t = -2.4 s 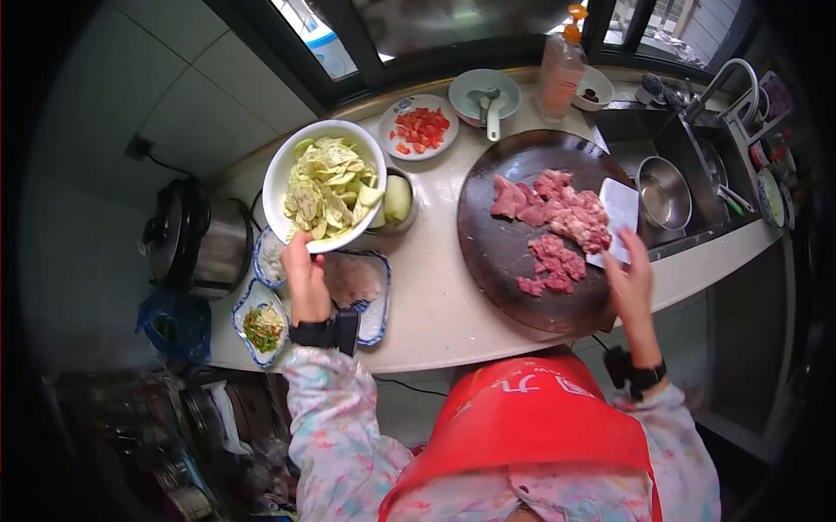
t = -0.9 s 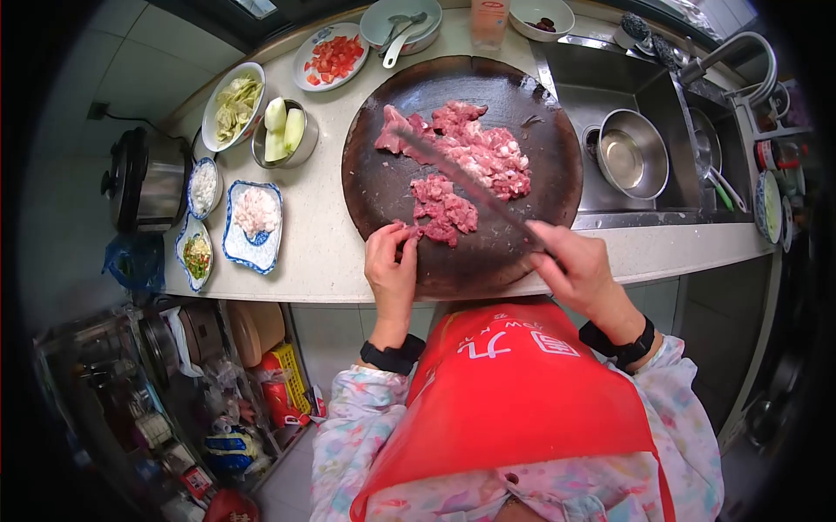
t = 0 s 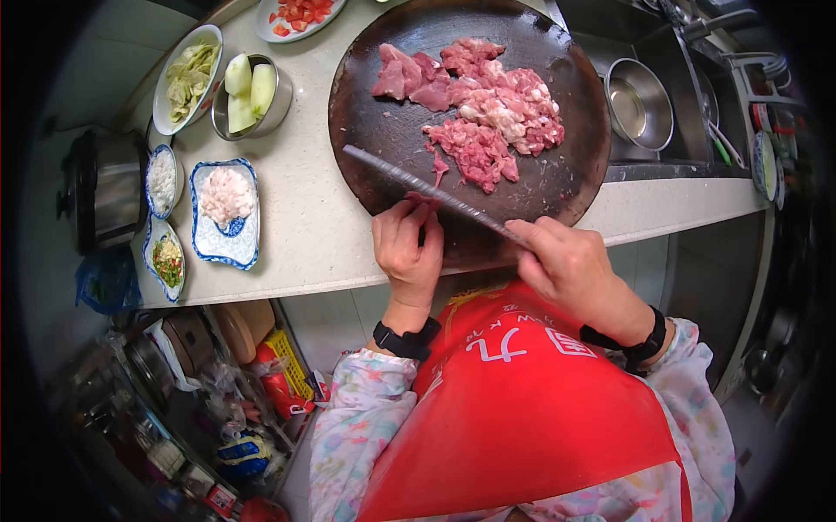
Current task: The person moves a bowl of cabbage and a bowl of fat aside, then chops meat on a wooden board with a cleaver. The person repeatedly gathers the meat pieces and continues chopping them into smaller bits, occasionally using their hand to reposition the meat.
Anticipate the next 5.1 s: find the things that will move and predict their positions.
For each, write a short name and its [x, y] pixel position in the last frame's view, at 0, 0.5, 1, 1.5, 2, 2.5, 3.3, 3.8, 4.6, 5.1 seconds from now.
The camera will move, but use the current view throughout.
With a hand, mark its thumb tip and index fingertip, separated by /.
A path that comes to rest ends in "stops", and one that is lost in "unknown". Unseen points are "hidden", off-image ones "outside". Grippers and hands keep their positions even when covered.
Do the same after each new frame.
steel cleaver: [431, 192] [416, 180] [430, 173] [406, 219] [370, 197] [428, 217] [433, 214] [389, 173] [395, 198] [355, 178]
left hand: [427, 215]/[425, 204] [429, 214]/[429, 211] [430, 207]/[430, 199] [432, 211]/[423, 190] [431, 207]/[422, 188] [442, 212]/[437, 199] [435, 209]/[431, 203] stops
right hand: [521, 251]/[518, 227] [499, 229]/[509, 223] [515, 241]/[505, 218] [496, 269]/[496, 250] [459, 243]/[461, 228] [520, 269]/[517, 242] [523, 256]/[518, 236] [471, 209]/[477, 199] [484, 229]/[492, 218] [439, 215]/[444, 201]

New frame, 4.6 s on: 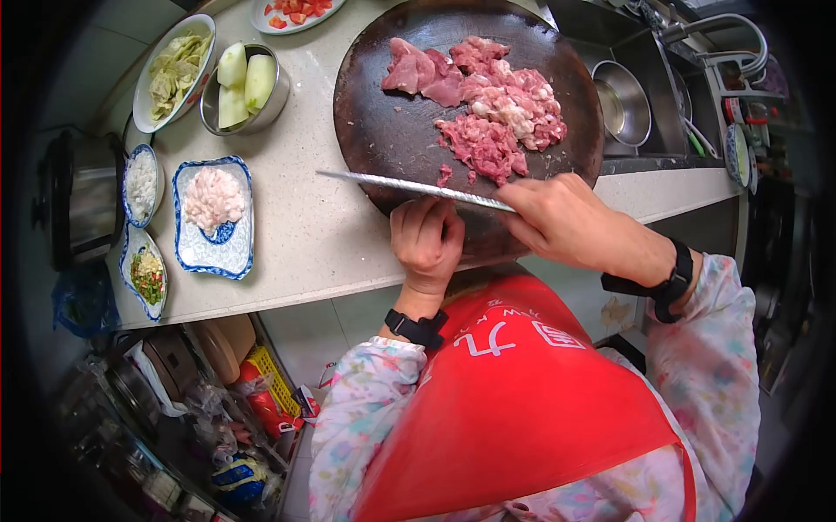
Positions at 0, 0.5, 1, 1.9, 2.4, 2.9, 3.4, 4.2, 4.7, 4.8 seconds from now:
steel cleaver: [418, 191] [373, 171] [438, 179] [443, 187] [422, 168] [423, 161] [386, 185] [547, 105] [532, 121] [529, 116]
pile of chopped lean meat: [482, 147] [482, 147] [482, 147] [482, 147] [482, 147] [482, 147] [482, 147] [502, 144] [434, 136] [430, 139]
left hand: [443, 212]/[448, 202] [444, 211]/[447, 203] [444, 211]/[449, 204] [441, 209]/[448, 203] [444, 208]/[448, 204] [444, 213]/[449, 208] [441, 210]/[444, 206] [514, 160]/[499, 130] [434, 134]/[421, 112] [415, 111]/[400, 101]
right hand: [510, 219]/[517, 208] [462, 207]/[466, 194] [517, 228]/[525, 218] [521, 237]/[528, 227] [499, 214]/[507, 203] [497, 211]/[504, 202] [475, 225]/[478, 212] [588, 189]/[594, 192] [582, 189]/[583, 194] [581, 186]/[573, 197]

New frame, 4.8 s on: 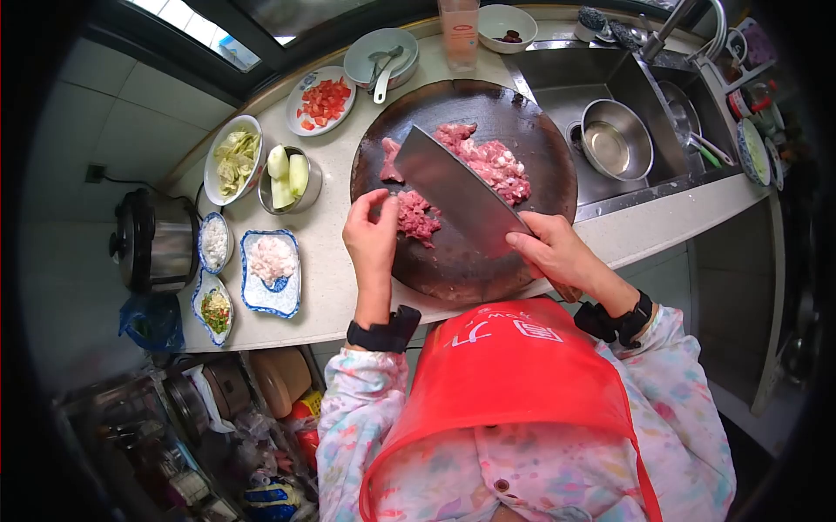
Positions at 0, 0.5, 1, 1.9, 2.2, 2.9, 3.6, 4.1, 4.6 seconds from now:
steel cleaver: [461, 191] [464, 137] [509, 194] [414, 265] [417, 274] [394, 257] [396, 264] [409, 265] [436, 264]
slice of raw lean meat: [389, 168] [389, 168] [391, 166] [420, 252] [421, 251] hidden hidden [419, 249] [424, 252]
left hand: [393, 198]/[386, 190] [378, 195]/[400, 195] [393, 169]/[383, 156] [424, 273]/[417, 256] [428, 269]/[421, 251] stops
right hand: [511, 236]/[513, 246] [504, 184]/[501, 196] [555, 235]/[564, 235] [497, 286]/[470, 261] [493, 293]/[468, 265] [462, 262]/[451, 253] [467, 263]/[456, 252] [478, 269]/[468, 257] [508, 268]/[496, 257]

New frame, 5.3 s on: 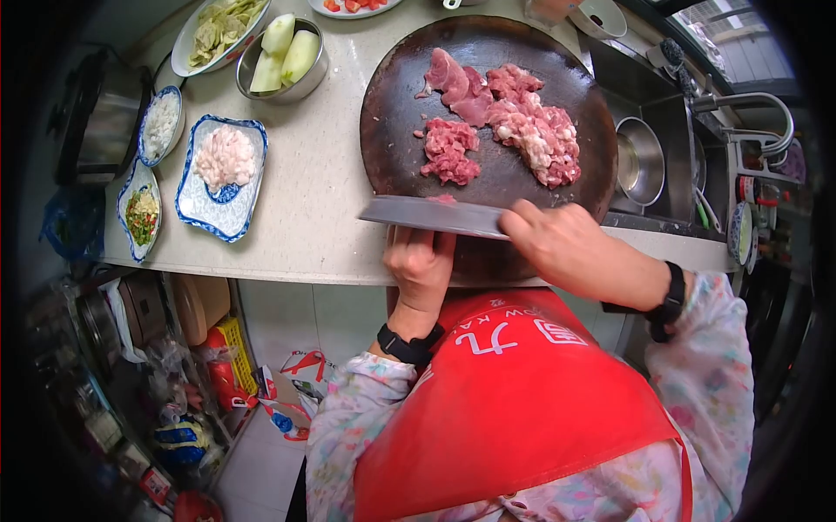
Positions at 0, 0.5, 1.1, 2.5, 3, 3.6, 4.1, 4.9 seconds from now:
steel cleaver: [435, 217] [458, 221] [448, 171] [459, 230] [421, 202] [393, 207] [457, 227] [456, 235]
slice of raw lean meat: [443, 200] [445, 204] [444, 219] [444, 206] [436, 202] [428, 197] [442, 206] [439, 208]
left hand: [444, 218]/[441, 203] [437, 223]/[441, 206] [431, 222]/[441, 207] [462, 218]/[454, 207] [438, 222]/[438, 210] [447, 218]/[444, 203] stops
right hand: [526, 243]/[520, 231] [547, 248]/[541, 236] [519, 213]/[523, 201] [539, 286]/[531, 257] [507, 259]/[493, 228] [484, 254]/[460, 220] [539, 281]/[520, 247] [536, 284]/[529, 262]

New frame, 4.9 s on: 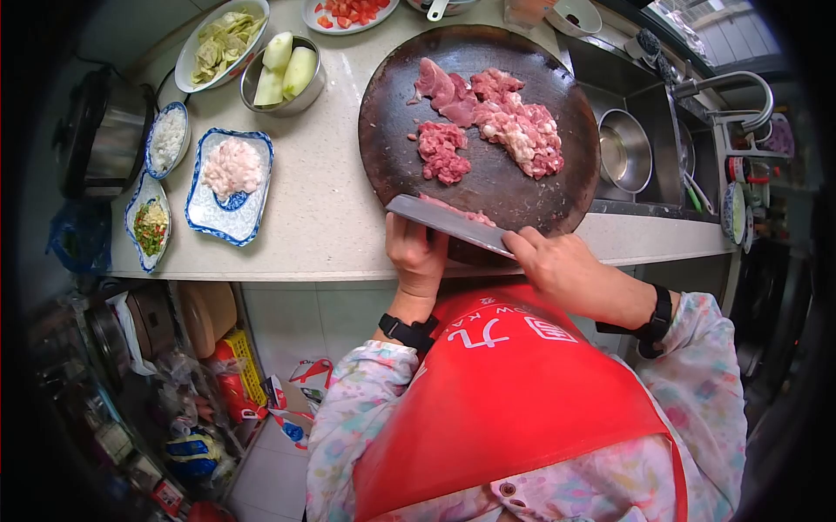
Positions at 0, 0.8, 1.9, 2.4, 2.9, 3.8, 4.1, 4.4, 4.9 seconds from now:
steel cleaver: [451, 224] [471, 177] [441, 214] [388, 193] [435, 210] [444, 222] [383, 178] [414, 179] [401, 187]
slice of raw lean meat: [434, 202] [431, 207] [450, 205] [419, 185] [445, 199] [433, 195] [431, 192] [428, 189] [423, 183]
left hand: [440, 215]/[431, 201] [426, 217]/[429, 206] [439, 219]/[440, 202] [436, 210]/[435, 199] [439, 209]/[433, 194] [430, 204]/[429, 190] [431, 201]/[420, 188] [426, 202]/[427, 193] [430, 196]/[431, 185]
right hand: [527, 265]/[519, 244] [519, 231]/[513, 209] [521, 251]/[504, 218] [477, 221]/[467, 205] [514, 246]/[500, 222] [510, 278]/[504, 254] [458, 225]/[458, 213] [489, 231]/[480, 209] [480, 231]/[467, 207]

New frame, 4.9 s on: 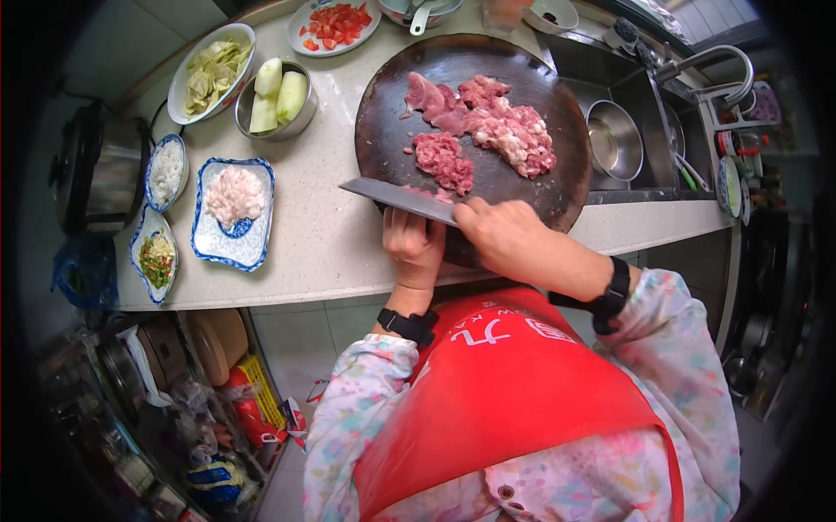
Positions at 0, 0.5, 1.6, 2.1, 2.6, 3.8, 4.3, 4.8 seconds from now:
steel cleaver: [402, 200] [443, 209] [446, 224] [444, 222] [410, 183] [378, 186] [440, 219] [409, 189]
slice of raw lean meat: [423, 194] hidden hidden [421, 201] hidden [401, 193] [423, 206] hidden
left hand: [431, 206]/[431, 195] [425, 212]/[425, 209] [430, 218]/[424, 208] [428, 214]/[425, 200] [424, 212]/[426, 211] stops
right hand: [482, 235]/[468, 213] [514, 249]/[508, 231] [521, 270]/[514, 253] [523, 265]/[515, 248] [482, 229]/[475, 211] [451, 222]/[447, 207] [516, 268]/[509, 248] [479, 234]/[476, 220]

